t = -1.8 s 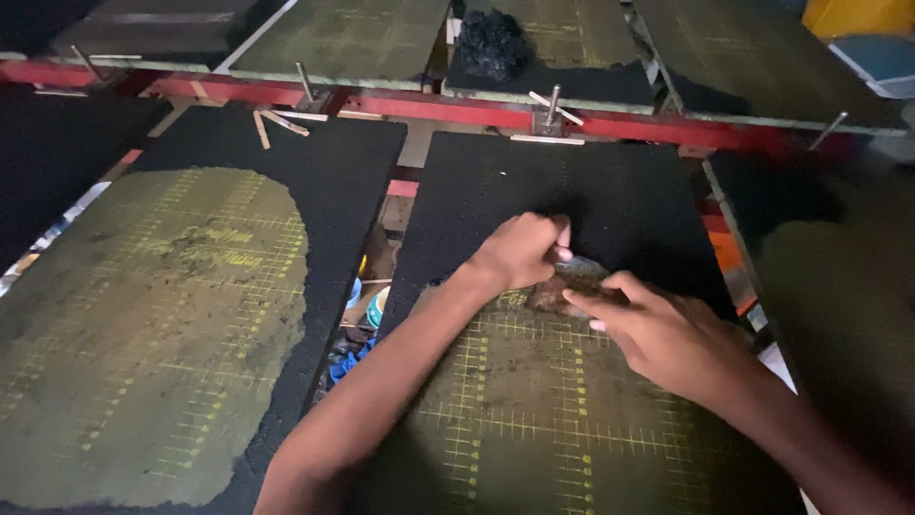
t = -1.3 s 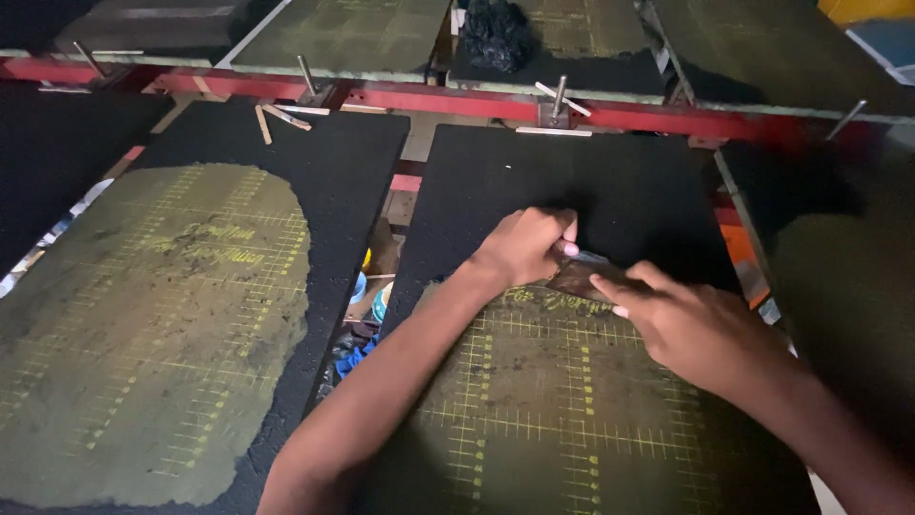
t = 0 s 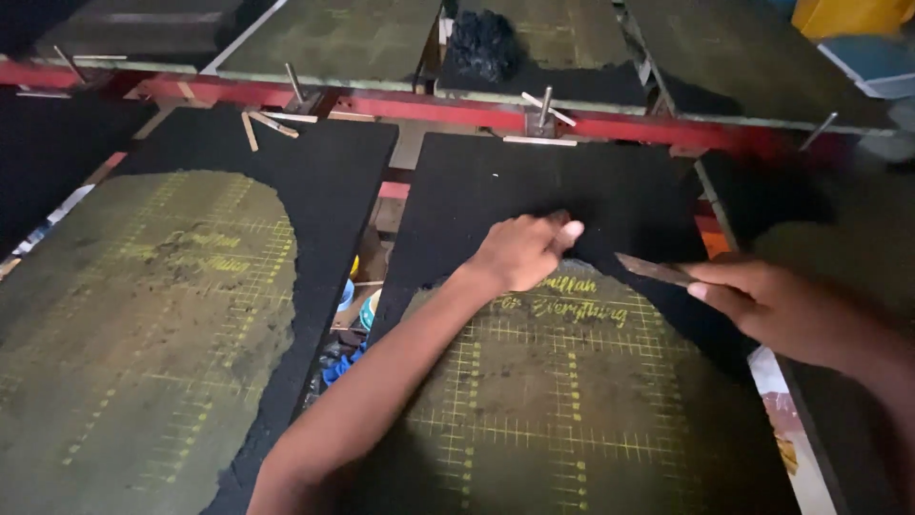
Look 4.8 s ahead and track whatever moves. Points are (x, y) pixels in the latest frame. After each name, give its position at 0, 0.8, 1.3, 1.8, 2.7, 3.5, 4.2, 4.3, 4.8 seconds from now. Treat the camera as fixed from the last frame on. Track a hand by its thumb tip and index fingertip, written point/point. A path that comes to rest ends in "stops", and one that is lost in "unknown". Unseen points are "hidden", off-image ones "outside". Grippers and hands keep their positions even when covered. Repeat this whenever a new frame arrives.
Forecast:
metal scraper: (661, 272) (588, 304) (600, 284) (586, 288) (574, 301) (581, 286) (589, 282) (586, 282) (546, 302)
left hand: (572, 241)/(558, 250) (575, 260)/(565, 253) (575, 259)/(565, 255) (578, 256)/(563, 252) (546, 273)/(533, 266) (546, 259)/(528, 260) (523, 292)/(512, 262) (522, 289)/(515, 266) (528, 270)/(509, 264)
right hand: (693, 294)/(677, 274) (641, 324)/(587, 297) (657, 313)/(609, 281) (646, 318)/(593, 282) (633, 308)/(574, 295) (659, 312)/(586, 282) (653, 318)/(598, 278) (651, 318)/(596, 278) (623, 320)/(549, 294)

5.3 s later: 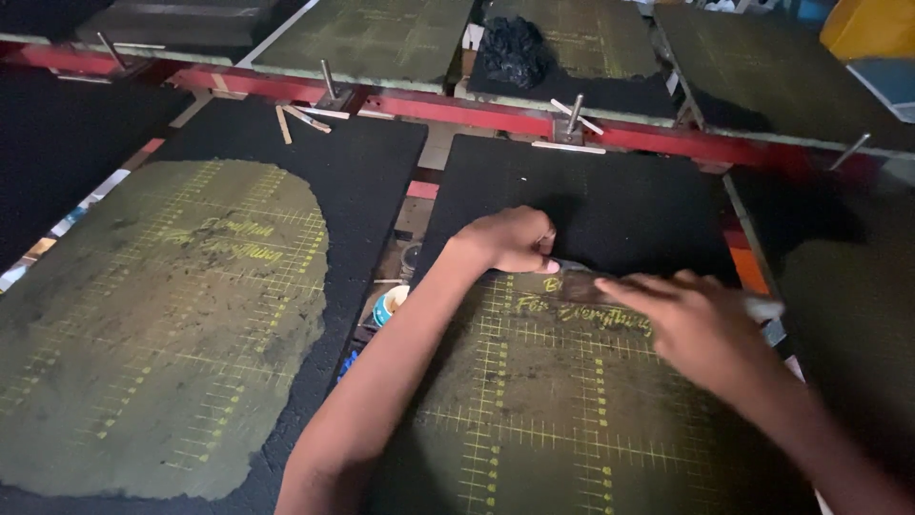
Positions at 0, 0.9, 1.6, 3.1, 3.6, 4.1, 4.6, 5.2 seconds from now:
metal scraper: (595, 288) (594, 321) (551, 321) (542, 296) (576, 291) (535, 298) (554, 291) (556, 288)
left hand: (553, 271)/(533, 267) (520, 282)/(508, 273) (511, 289)/(504, 267) (518, 261)/(518, 267) (515, 260)/(509, 267) (520, 256)/(516, 264) (514, 256)/(507, 261) (516, 254)/(519, 261)
right hand: (669, 326)/(597, 285) (653, 391)/(606, 319) (588, 347)/(561, 315) (581, 334)/(559, 297) (611, 326)/(596, 288) (569, 333)/(556, 294) (590, 326)/(573, 290) (593, 320)/(574, 292)

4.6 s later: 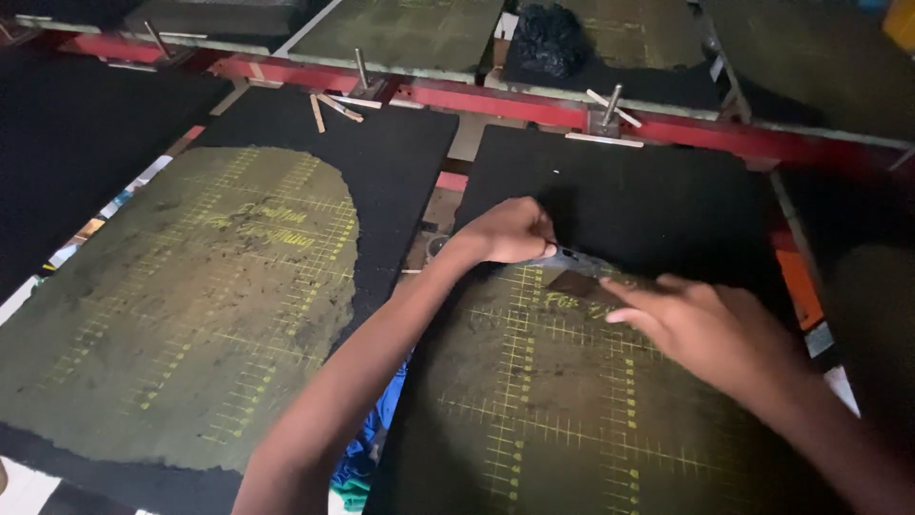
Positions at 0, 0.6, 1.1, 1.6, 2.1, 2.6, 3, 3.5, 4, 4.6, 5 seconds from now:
metal scraper: (586, 286) (588, 283) (653, 277) (628, 294) (545, 307) (543, 283) (536, 283) (565, 291) (560, 309) (515, 286) (513, 285)
black rubbery coating sheet: (600, 222) (600, 223) (596, 223) (603, 223) (599, 223) (588, 221) (585, 220) (592, 222) (593, 223) (581, 220) (581, 222)
left hand: (545, 249)/(538, 254) (548, 248)/(549, 255) (549, 248)/(524, 245) (541, 284)/(516, 245) (520, 255)/(512, 251) (525, 252)/(511, 252) (525, 250)/(513, 252) (501, 195)/(494, 218) (505, 272)/(486, 274) (502, 255)/(483, 251) (500, 250)/(489, 248)
right hand: (623, 324)/(606, 286) (626, 318)/(607, 288) (663, 309)/(652, 287) (655, 326)/(646, 299) (587, 331)/(562, 300) (582, 310)/(559, 281) (573, 316)/(554, 276) (605, 331)/(589, 290) (603, 330)/(573, 308) (561, 299)/(528, 276) (562, 301)/(529, 273)

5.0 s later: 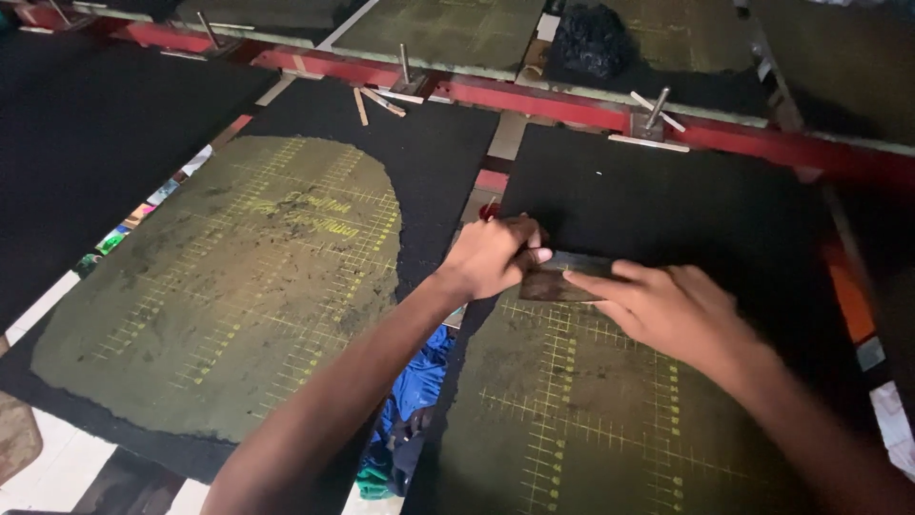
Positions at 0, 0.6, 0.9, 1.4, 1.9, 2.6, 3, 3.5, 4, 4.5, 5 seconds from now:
metal scraper: (558, 286) (558, 287) (590, 279) (586, 277) (567, 286) (569, 290) (592, 278) (583, 277) (600, 277) (582, 286) (558, 300)
left hand: (546, 250)/(533, 248) (545, 251)/(533, 245) (545, 251)/(532, 244) (555, 251)/(531, 240) (552, 249)/(529, 238) (548, 246)/(534, 240) (547, 247)/(532, 244) (546, 249)/(532, 240) (536, 241)/(525, 241) (535, 263)/(522, 267) (532, 247)/(524, 257)
right hand: (608, 306)/(575, 276) (603, 301)/(578, 282) (638, 295)/(617, 286) (622, 299)/(597, 284) (609, 301)/(583, 282) (606, 304)/(579, 287) (631, 296)/(610, 285) (618, 296)/(595, 283) (628, 290)/(613, 279) (609, 303)/(594, 279) (573, 315)/(567, 281)

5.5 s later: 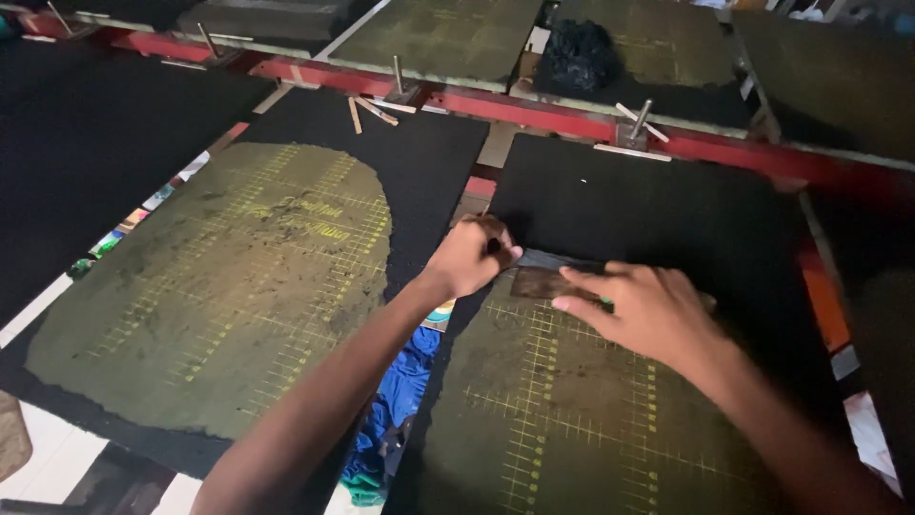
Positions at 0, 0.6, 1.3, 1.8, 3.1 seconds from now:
metal scraper: (552, 285) (564, 278) (624, 315) (690, 389) outside
black rubbery coating sheet: (615, 229) (611, 229) (617, 232) (637, 244) (649, 232)
left hand: (516, 249)/(511, 255) (515, 245)/(509, 253) (530, 244)/(496, 259) (644, 289)/(623, 249) (680, 270)/(642, 268)
right hand: (561, 304)/(567, 279) (575, 296)/(593, 284) (688, 362)/(657, 295) (746, 478)/(736, 417) (703, 319)/(705, 346)

